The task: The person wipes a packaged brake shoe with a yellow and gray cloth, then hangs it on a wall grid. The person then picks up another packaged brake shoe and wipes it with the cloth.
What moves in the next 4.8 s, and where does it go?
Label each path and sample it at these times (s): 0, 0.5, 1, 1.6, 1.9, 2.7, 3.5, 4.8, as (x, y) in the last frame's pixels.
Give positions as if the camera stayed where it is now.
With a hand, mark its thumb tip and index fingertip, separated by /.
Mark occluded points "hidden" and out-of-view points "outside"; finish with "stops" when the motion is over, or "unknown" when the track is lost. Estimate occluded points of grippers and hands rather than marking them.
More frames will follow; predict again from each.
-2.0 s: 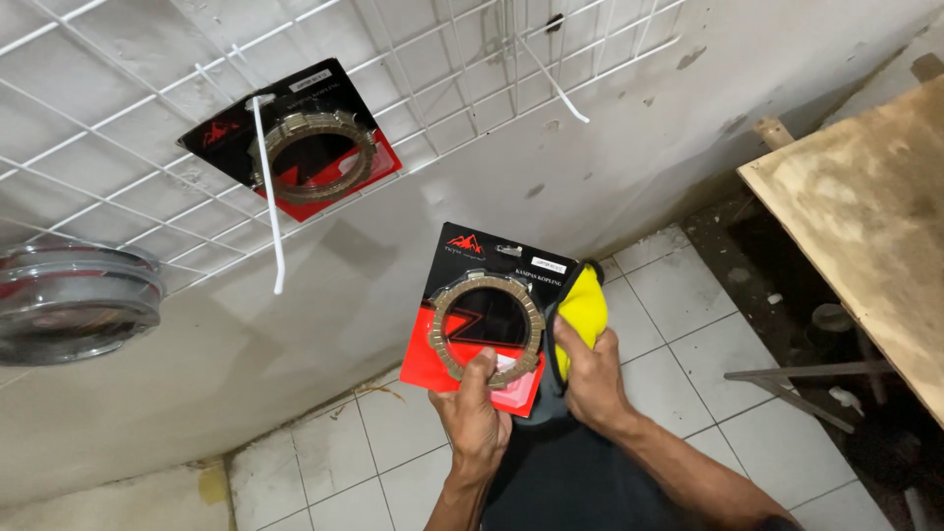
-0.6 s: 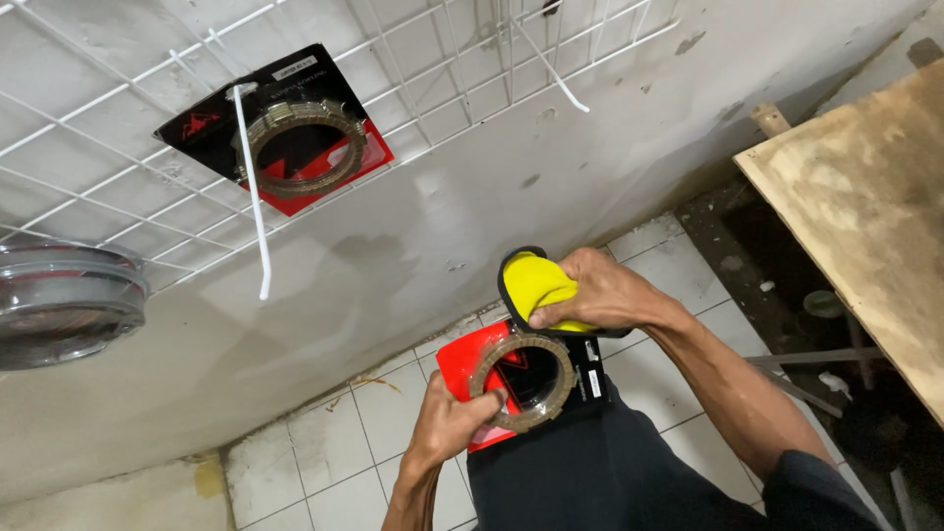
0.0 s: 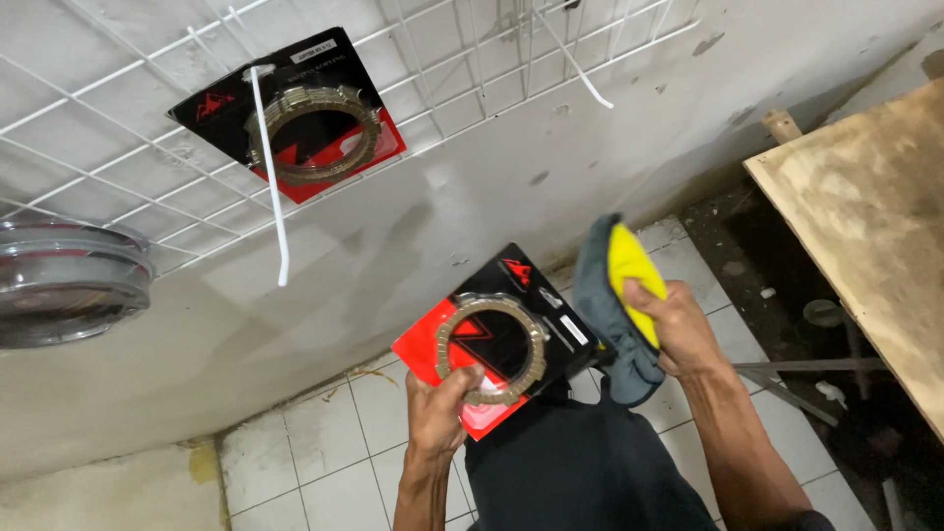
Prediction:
red and black packaged brake shoe ring: (491, 344) (499, 327) (505, 348) (524, 374) (534, 394) (490, 324) (503, 362) (429, 314)
yellow and gray cloth: (619, 302) (583, 304) (593, 309) (575, 282) (551, 304) (593, 351) (570, 309) (530, 325)
left hand: (472, 373)/(472, 365) (495, 363)/(485, 332) (485, 380)/(490, 355) (500, 395)/(498, 394) (506, 412)/(514, 400) (484, 361)/(474, 341) (492, 389)/(493, 348) (437, 352)/(422, 311)
right hand: (629, 293)/(618, 299) (571, 304)/(569, 311) (573, 334)/(587, 340) (562, 315)/(569, 302) (562, 345)/(557, 320) (599, 333)/(580, 338) (552, 324)/(560, 341) (492, 358)/(516, 308)

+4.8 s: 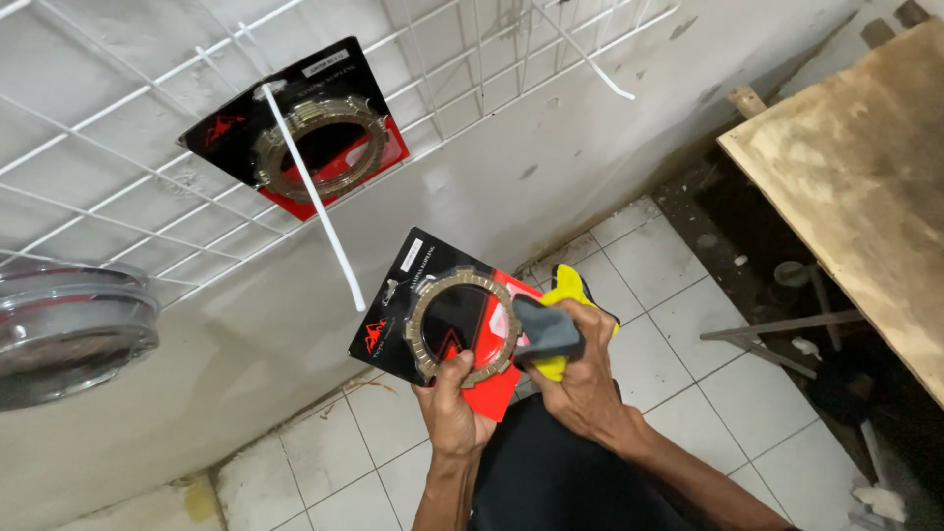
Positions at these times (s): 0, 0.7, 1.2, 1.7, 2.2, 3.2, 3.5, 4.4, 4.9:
red and black packaged brake shoe ring: (454, 324) (461, 331) (452, 328) (480, 325) (459, 299) (467, 308) (475, 298) (457, 300) (463, 304)
yellow and gray cloth: (556, 324) (565, 314) (560, 332) (560, 321) (539, 349) (563, 281) (574, 291) (541, 336) (560, 305)
left hand: (468, 362)/(446, 323) (478, 372)/(447, 327) (467, 365)/(453, 320) (486, 368)/(474, 320) (473, 333)/(456, 297) (476, 347)/(452, 305) (489, 330)/(477, 306) (473, 333)/(458, 300) (480, 338)/(459, 298)
right hand: (520, 362)/(542, 309) (540, 343)/(549, 307) (538, 371)/(565, 319) (548, 299)/(543, 312) (527, 325)/(521, 322) (531, 273)/(535, 280) (556, 292)/(553, 283) (522, 324)/(518, 335) (537, 298)/(538, 292)

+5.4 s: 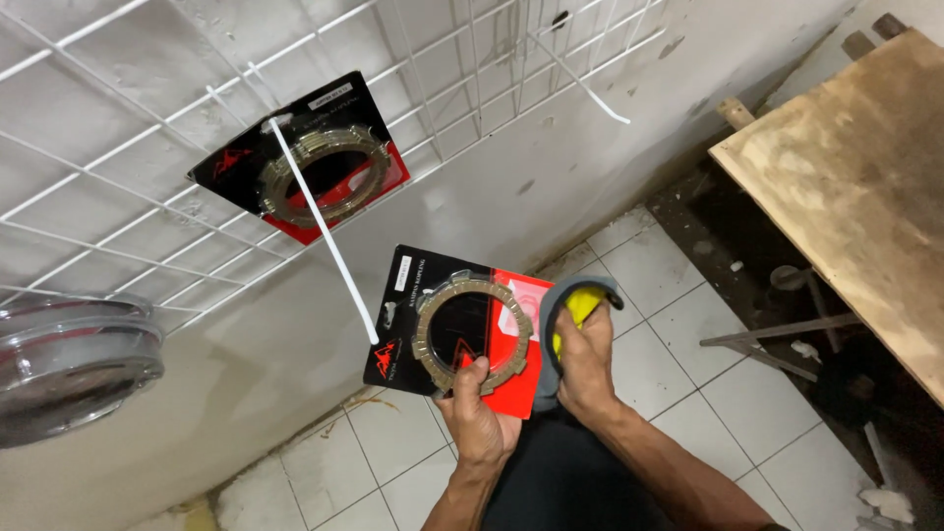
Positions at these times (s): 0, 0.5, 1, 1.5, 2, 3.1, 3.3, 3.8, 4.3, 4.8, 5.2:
red and black packaged brake shoe ring: (465, 332) (470, 333) (512, 350) (452, 314) (458, 315) (526, 362) (507, 355) (462, 312) (451, 305) (451, 308) (462, 326)
yellow and gray cloth: (572, 319) (589, 332) (557, 281) (547, 370) (549, 360) (547, 273) (541, 270) (560, 318) (535, 348) (553, 319) (559, 296)
left hand: (482, 368)/(467, 336) (479, 371)/(457, 330) (510, 388)/(510, 351) (469, 352)/(445, 312) (476, 350)/(455, 315) (516, 398)/(518, 351) (501, 394)/(498, 348) (475, 347)/(462, 319) (468, 338)/(458, 319) (449, 396)/(447, 319) (413, 389)/(426, 334)
right hand: (556, 309)/(565, 293) (566, 321)/(568, 325) (534, 297)/(539, 266) (529, 360)/(529, 333) (527, 346)/(527, 346) (518, 297)/(523, 280) (510, 295)/(510, 281) (542, 312)/(533, 311) (514, 351)/(512, 351) (534, 325)/(530, 331) (551, 319)/(553, 320)

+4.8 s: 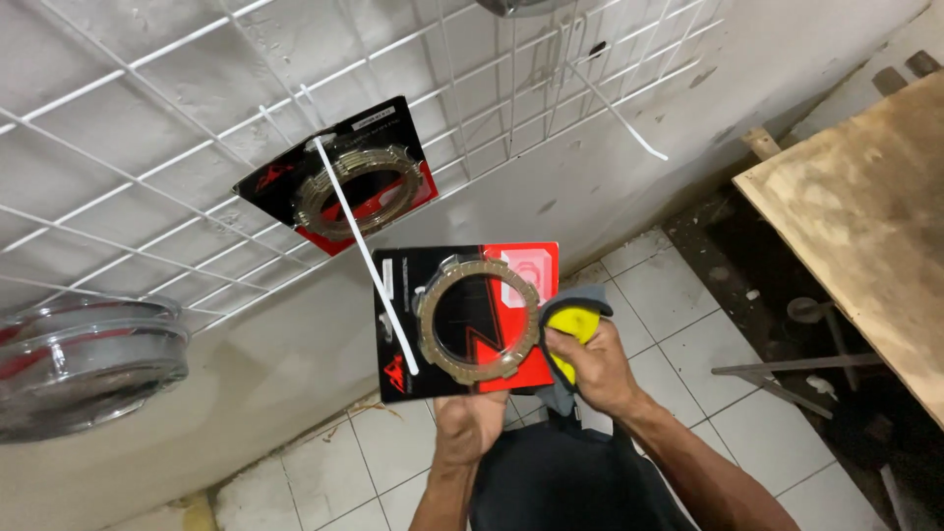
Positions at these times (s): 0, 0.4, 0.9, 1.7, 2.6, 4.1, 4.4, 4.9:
red and black packaged brake shoe ring: (472, 320) (480, 338) (469, 319) (521, 352) (474, 325) (498, 353) (482, 330) (483, 321)
yellow and gray cloth: (571, 335) (580, 313) (569, 322) (580, 280) (577, 330) (580, 296) (574, 339) (563, 367)
left hand: (466, 409)/(466, 330) (429, 399)/(444, 343) (475, 369)/(443, 316) (510, 394)/(497, 345) (476, 371)/(453, 329) (489, 400)/(478, 358) (487, 375)/(467, 337) (490, 366)/(465, 327)
right hand: (551, 340)/(547, 346) (569, 335)/(572, 336) (547, 328)/(544, 323) (553, 297)/(554, 284) (558, 339)/(560, 331) (550, 306)/(556, 304) (553, 326)/(559, 343) (542, 352)/(547, 378)

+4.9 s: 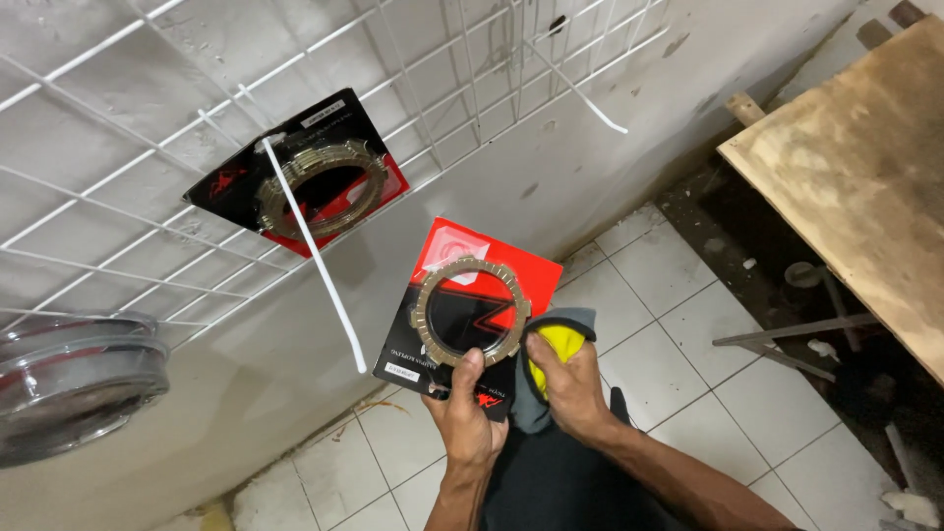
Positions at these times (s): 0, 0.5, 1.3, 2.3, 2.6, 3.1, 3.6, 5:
red and black packaged brake shoe ring: (469, 316) (471, 316) (479, 330) (487, 357) (487, 360) (504, 348) (479, 362) (507, 351)
yellow and gray cloth: (553, 357) (552, 372) (629, 350) (664, 319) (642, 327) (548, 354) (522, 376) (559, 353)
left hand: (478, 360)/(451, 322) (481, 360)/(454, 328) (478, 373)/(466, 339) (485, 391)/(472, 363) (487, 394)/(477, 368) (502, 394)/(504, 377) (478, 406)/(483, 385) (503, 400)/(506, 382)
right hand: (532, 343)/(538, 369) (530, 365)/(533, 379) (639, 323)/(623, 311) (662, 314)/(671, 303) (657, 320)/(647, 311) (537, 392)/(523, 352) (506, 384)/(491, 350) (541, 391)/(517, 370)

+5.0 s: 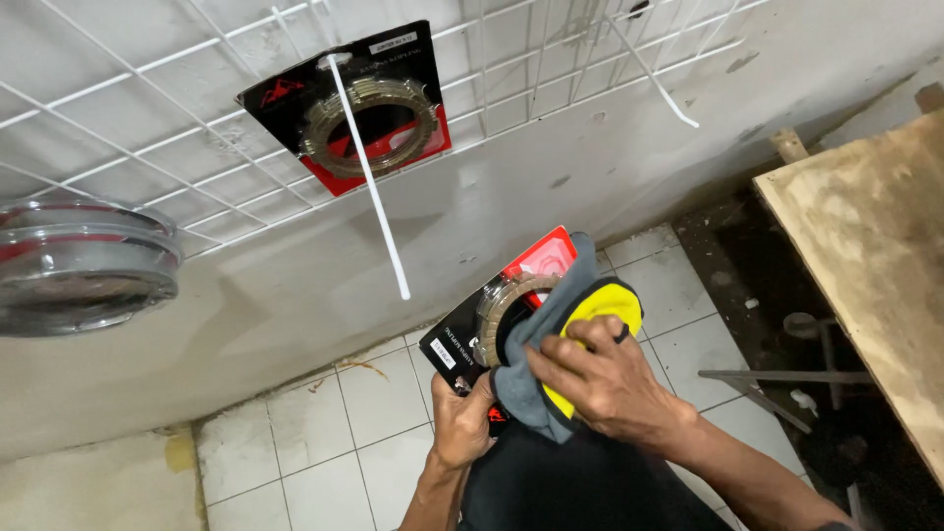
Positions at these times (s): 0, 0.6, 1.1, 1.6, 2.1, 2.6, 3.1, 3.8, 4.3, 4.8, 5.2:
red and black packaged brake shoe ring: (516, 324) (518, 322) (511, 312) (516, 315) (520, 316) (515, 311) (515, 304) stops
yellow and gray cloth: (569, 336) (565, 330) (560, 341) (560, 338) (558, 343) (534, 376) (533, 336) (549, 326) (546, 320) (541, 326) (521, 365)
left hand: (503, 372)/(510, 355) (502, 367)/(513, 367) (496, 361)/(504, 364) (494, 364)/(507, 356) (499, 373)/(508, 370) (494, 359)/(510, 350) (492, 355)/(506, 352) (492, 355)/(499, 338) (497, 355)/(502, 333) (494, 361)/(508, 373) (492, 364)/(497, 379)
right hand: (543, 371)/(523, 345) (542, 366)/(518, 340) (549, 352)/(530, 319) (537, 352)/(519, 326) (537, 360)/(518, 336) (529, 368)/(515, 356) (530, 338)/(523, 297) (539, 324)/(519, 304) (536, 322)/(526, 287) (527, 342)/(505, 312) (507, 361)/(498, 337)

